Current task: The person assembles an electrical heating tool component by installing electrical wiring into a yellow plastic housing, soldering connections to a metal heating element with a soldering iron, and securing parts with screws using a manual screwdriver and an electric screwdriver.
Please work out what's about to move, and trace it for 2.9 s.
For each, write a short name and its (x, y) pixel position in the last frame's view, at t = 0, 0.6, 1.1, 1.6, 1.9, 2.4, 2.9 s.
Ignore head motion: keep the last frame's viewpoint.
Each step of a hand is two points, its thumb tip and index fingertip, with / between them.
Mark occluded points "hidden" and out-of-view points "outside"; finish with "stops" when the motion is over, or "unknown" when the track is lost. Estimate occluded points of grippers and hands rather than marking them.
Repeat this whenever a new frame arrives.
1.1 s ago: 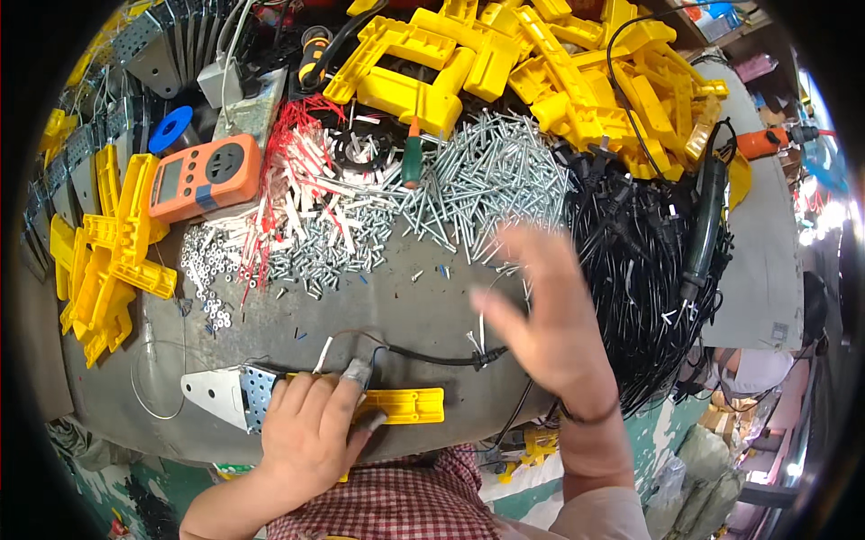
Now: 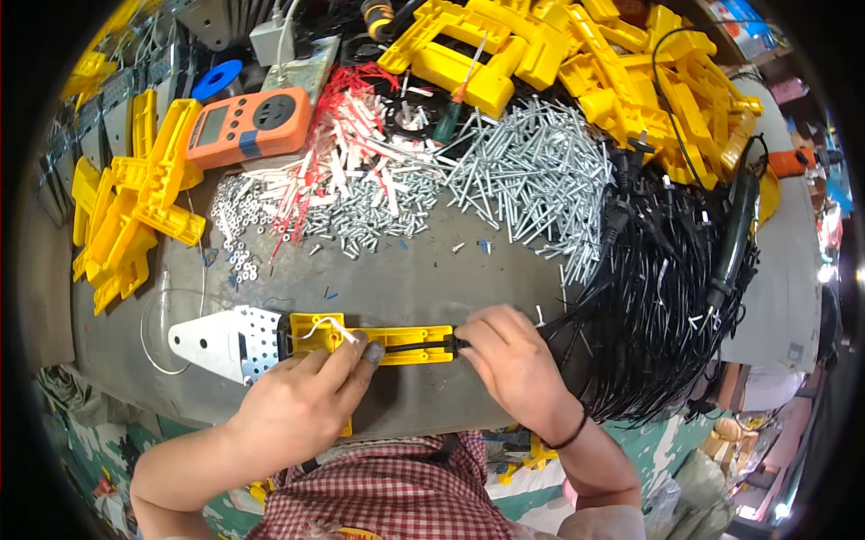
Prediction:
black power cord: (457, 344) (487, 342) (473, 344) (480, 342) (460, 340) stops
yellow housing with metal heating element: (297, 340) (305, 342) (308, 341) (312, 330) (299, 337) (303, 338) (306, 337)
yellow plastic housing half: (608, 65) (608, 65) (608, 65) (608, 65) (608, 65) (608, 65) (625, 63)
left hand: (336, 396)/(361, 356) (333, 419)/(336, 381) (343, 428)/(340, 390) (345, 427)/(342, 389) (332, 418)/(336, 381) (339, 416)/(334, 374) (344, 417)/(336, 375)
right hand: (471, 356)/(467, 336) (388, 363)/(382, 348) (350, 363)/(328, 331) (354, 359)/(337, 334) (342, 353)/(326, 329) (522, 70)/(548, 46) (589, 94)/(591, 87)

